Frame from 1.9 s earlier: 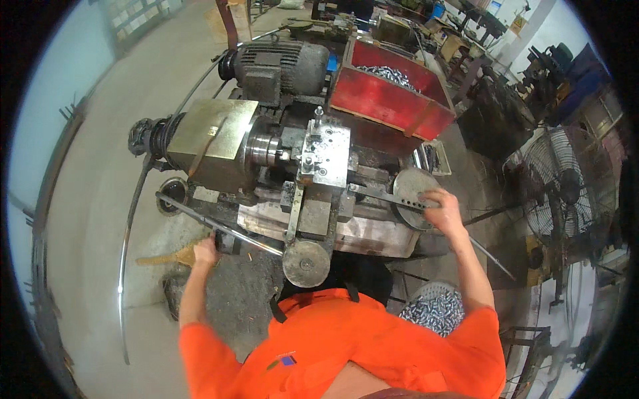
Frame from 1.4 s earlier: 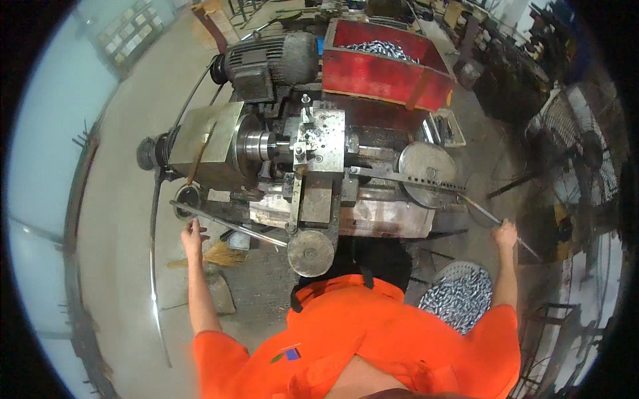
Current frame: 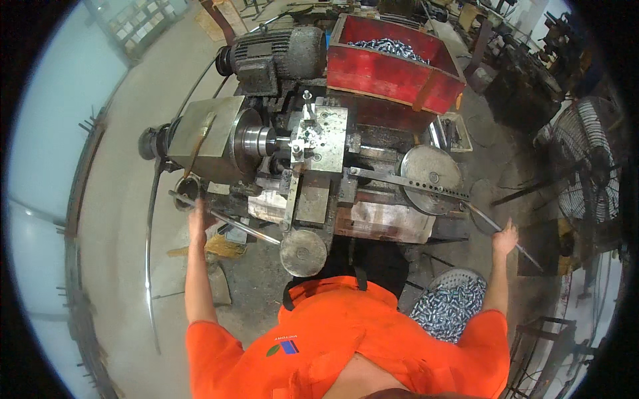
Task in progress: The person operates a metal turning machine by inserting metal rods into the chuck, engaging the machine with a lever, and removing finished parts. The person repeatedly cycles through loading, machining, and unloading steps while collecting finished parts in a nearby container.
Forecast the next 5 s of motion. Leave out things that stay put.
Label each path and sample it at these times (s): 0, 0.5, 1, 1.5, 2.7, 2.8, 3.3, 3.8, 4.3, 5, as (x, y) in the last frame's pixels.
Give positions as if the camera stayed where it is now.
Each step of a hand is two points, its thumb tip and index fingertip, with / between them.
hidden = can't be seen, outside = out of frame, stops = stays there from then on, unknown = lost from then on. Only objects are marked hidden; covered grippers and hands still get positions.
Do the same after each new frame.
long curved chuck lever: (149, 239) (149, 239) (149, 239) (152, 245) (166, 234) (164, 225) stops
small shiny metal cylinder: (283, 144) (283, 144) (283, 144) (286, 141) (364, 54) (379, 34) hidden hidden hidden hidden
small shiny metal cylinder: hidden hidden hidden hidden hidden hidden hidden hidden (427, 231) (310, 215)
left hand: (197, 203)/(205, 205) (241, 228)/(234, 236) (238, 236)/(228, 234) (150, 257)/(144, 254) (181, 254)/(171, 254) (196, 235)/(188, 228) (245, 211)/(244, 206) (239, 204)/(237, 202) (276, 199)/(280, 201) (305, 206)/(321, 208)
right hand: (495, 235)/(507, 221) (453, 260)/(462, 246) (435, 192)/(435, 176) (285, 153)/(288, 149) (358, 80)/(359, 65) (367, 74)/(366, 51) (486, 249)/(490, 240) (454, 280)/(456, 280) (429, 258)/(429, 244) (325, 252)/(327, 240)

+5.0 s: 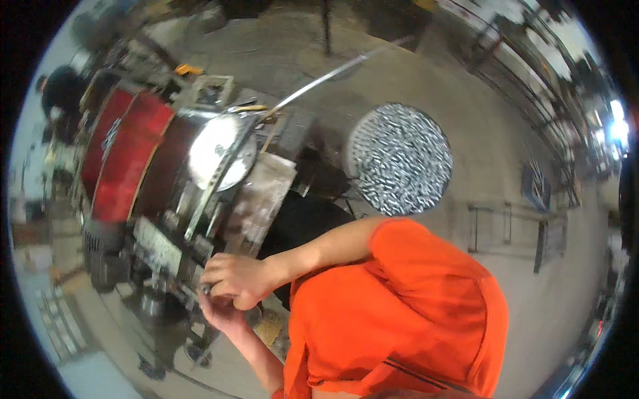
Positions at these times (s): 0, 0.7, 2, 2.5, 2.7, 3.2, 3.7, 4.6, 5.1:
steel feed lever on large disc: (334, 73) (334, 73) (334, 73) (334, 73) (347, 67) (334, 156) (327, 152) (338, 69) (338, 69)
long curved chuck lever: (204, 383) (204, 383) outside outside stops
steel tool block carriage: (158, 246) (158, 246) (158, 246) (158, 246) (171, 225) (170, 235) (167, 242) (159, 240) (159, 240)
small shiny metal cylinder: (207, 289) (168, 298) (159, 273) (156, 280) stops
left hand: (198, 291)/(207, 275) (188, 339)/(183, 336) outside (240, 334)/(234, 335) (233, 341)/(226, 342) (199, 343)/(198, 341) (203, 347)/(204, 345) (243, 313)/(243, 320) (244, 333)/(241, 334)
right hand: (233, 299)/(222, 295) (187, 296)/(176, 298) (169, 272)/(158, 273) (286, 110)/(272, 101) (347, 75)/(343, 64) (368, 175)/(367, 171) (366, 168)/(358, 160) (337, 144)/(325, 129) (193, 193)/(173, 190)

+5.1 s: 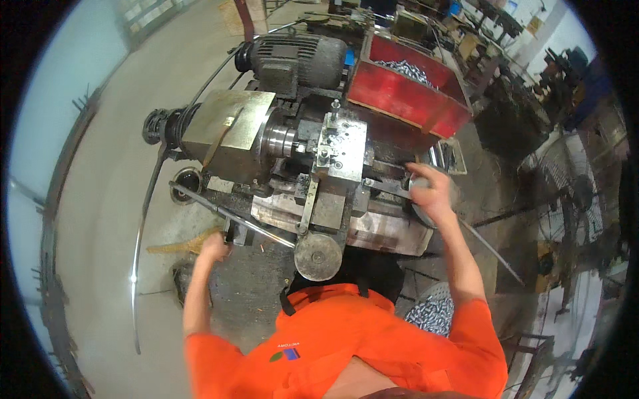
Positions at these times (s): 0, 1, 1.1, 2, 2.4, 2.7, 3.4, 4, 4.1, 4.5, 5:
long curved chuck lever: (138, 237) (138, 237) (138, 237) (164, 235) (165, 221) (153, 187) (150, 226) (166, 227) (167, 230) (169, 241) (166, 254)
small shiny metal cylinder: (301, 148) (301, 148) (301, 148) (295, 146) (417, 60) hidden hidden hidden hidden hidden hidden
small shiny metal cylinder: hidden hidden hidden hidden hidden hidden (446, 290) (454, 244) (427, 218) (308, 142) (296, 142)
right hand: (414, 187)/(411, 166) (348, 165)/(331, 147) (345, 164)/(331, 146) (303, 158)/(303, 152) (404, 95)/(402, 71) (470, 207)/(472, 188) (445, 294)/(448, 293) (448, 256)/(447, 247) (428, 237)/(424, 224) (315, 159)/(314, 152) (300, 149)/(301, 147)

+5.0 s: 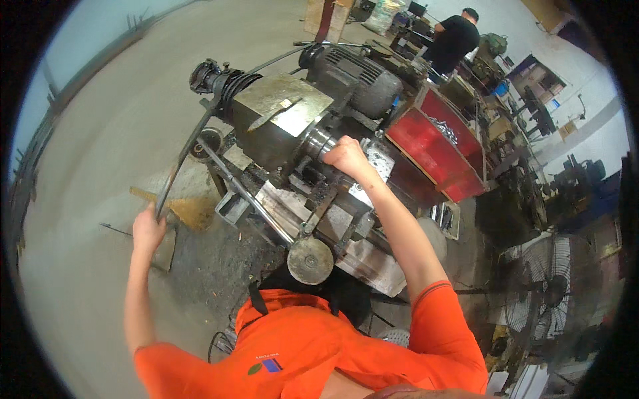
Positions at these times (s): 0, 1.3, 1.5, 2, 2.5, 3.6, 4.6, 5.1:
steel feed lever on large disc: hidden (459, 318) (451, 319) (404, 317) (421, 319) (461, 315) stops
long curved chuck lever: (163, 198) (149, 170) (149, 170) (149, 170) (149, 170) (149, 170) (144, 158) (161, 187)
steel tool block carriage: (374, 168) (352, 175) (345, 171) (362, 170) (364, 173) (371, 174) stops
small shiny metal cylinder: (332, 152) (336, 159) (336, 159) (336, 159) (336, 159) (336, 159) (328, 152) (400, 149)
left hand: (162, 218)/(154, 210) (218, 195)/(214, 185) (208, 162)/(206, 166) (216, 159)/(215, 159) (215, 159)/(211, 166) (226, 214)/(218, 206) (131, 180)/(124, 181) (158, 208)/(153, 207)
right hand: (332, 160)/(334, 158) (451, 319)/(460, 309) (442, 327)/(450, 324) (377, 348)/(377, 343) (412, 345)/(416, 343) (432, 285)/(438, 272) (326, 171)/(328, 162) (397, 161)/(399, 157)

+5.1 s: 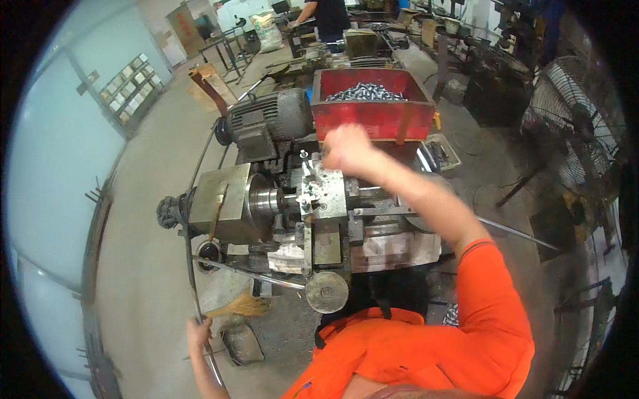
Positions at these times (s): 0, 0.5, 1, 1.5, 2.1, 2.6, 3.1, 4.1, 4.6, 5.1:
steel feed lever on large disc: (511, 230) (511, 230) (511, 230) (511, 230) (511, 230) (511, 230) (511, 230) (511, 230) (511, 236) (455, 270)
long curved chuck lever: (197, 304) (187, 290) (177, 285) (192, 293) (196, 294) (201, 298) (202, 306) (178, 301) stops
small shiny metal cylinder: hidden hidden hidden (484, 288) (391, 213) (301, 193) (300, 194) (294, 197) stops
left hand: (208, 319)/(205, 320) (195, 300)/(198, 300) (185, 295)/(186, 294) (194, 297)/(196, 300) (204, 297)/(205, 298) (207, 296)/(210, 298) (215, 324)/(201, 317) (257, 288)/(252, 284) (222, 274)/(220, 274) (225, 257)/(226, 258)
right hand: (332, 162)/(335, 155) (478, 224)/(477, 209) (483, 299)/(485, 296) (482, 299)/(485, 296) (410, 230)/(394, 221) (305, 208)/(294, 199) (303, 206)/(293, 199) (442, 228)/(437, 213) (506, 246)/(511, 237) (457, 308)/(455, 303)

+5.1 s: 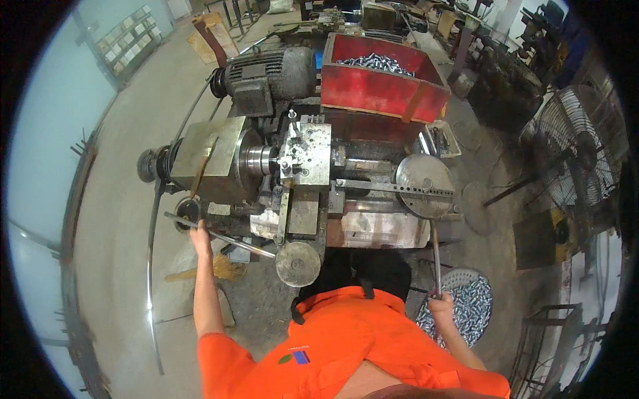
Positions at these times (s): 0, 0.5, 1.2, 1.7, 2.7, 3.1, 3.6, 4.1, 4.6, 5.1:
steel feed lever on large disc: (436, 261) (444, 263) (494, 240) stops
long curved chuck lever: (150, 264) (150, 264) (150, 264) (150, 264) (157, 274) (175, 269) (168, 246) (160, 245) (155, 252) (182, 264)
small shiny metal cylinder: hidden hidden hidden hidden hidden hidden hidden hidden (468, 285) (383, 228)
left hand: (201, 219)/(203, 220) (200, 221)/(202, 223) (232, 248)/(223, 247) (239, 254)/(233, 252) (162, 280)/(159, 291) (185, 289)/(180, 297) (173, 256)/(173, 257) (164, 254)/(166, 250) (163, 255)/(163, 254) (292, 211)/(301, 219)
right hand: (433, 301)/(431, 295) (442, 297)/(444, 288) (472, 250)/(490, 228) (477, 247)/(491, 227) (273, 172)/(276, 166) (283, 165)/(289, 156) (424, 162)/(420, 138) (466, 291)/(469, 291) (464, 291)/(468, 290) (399, 263)/(388, 238)

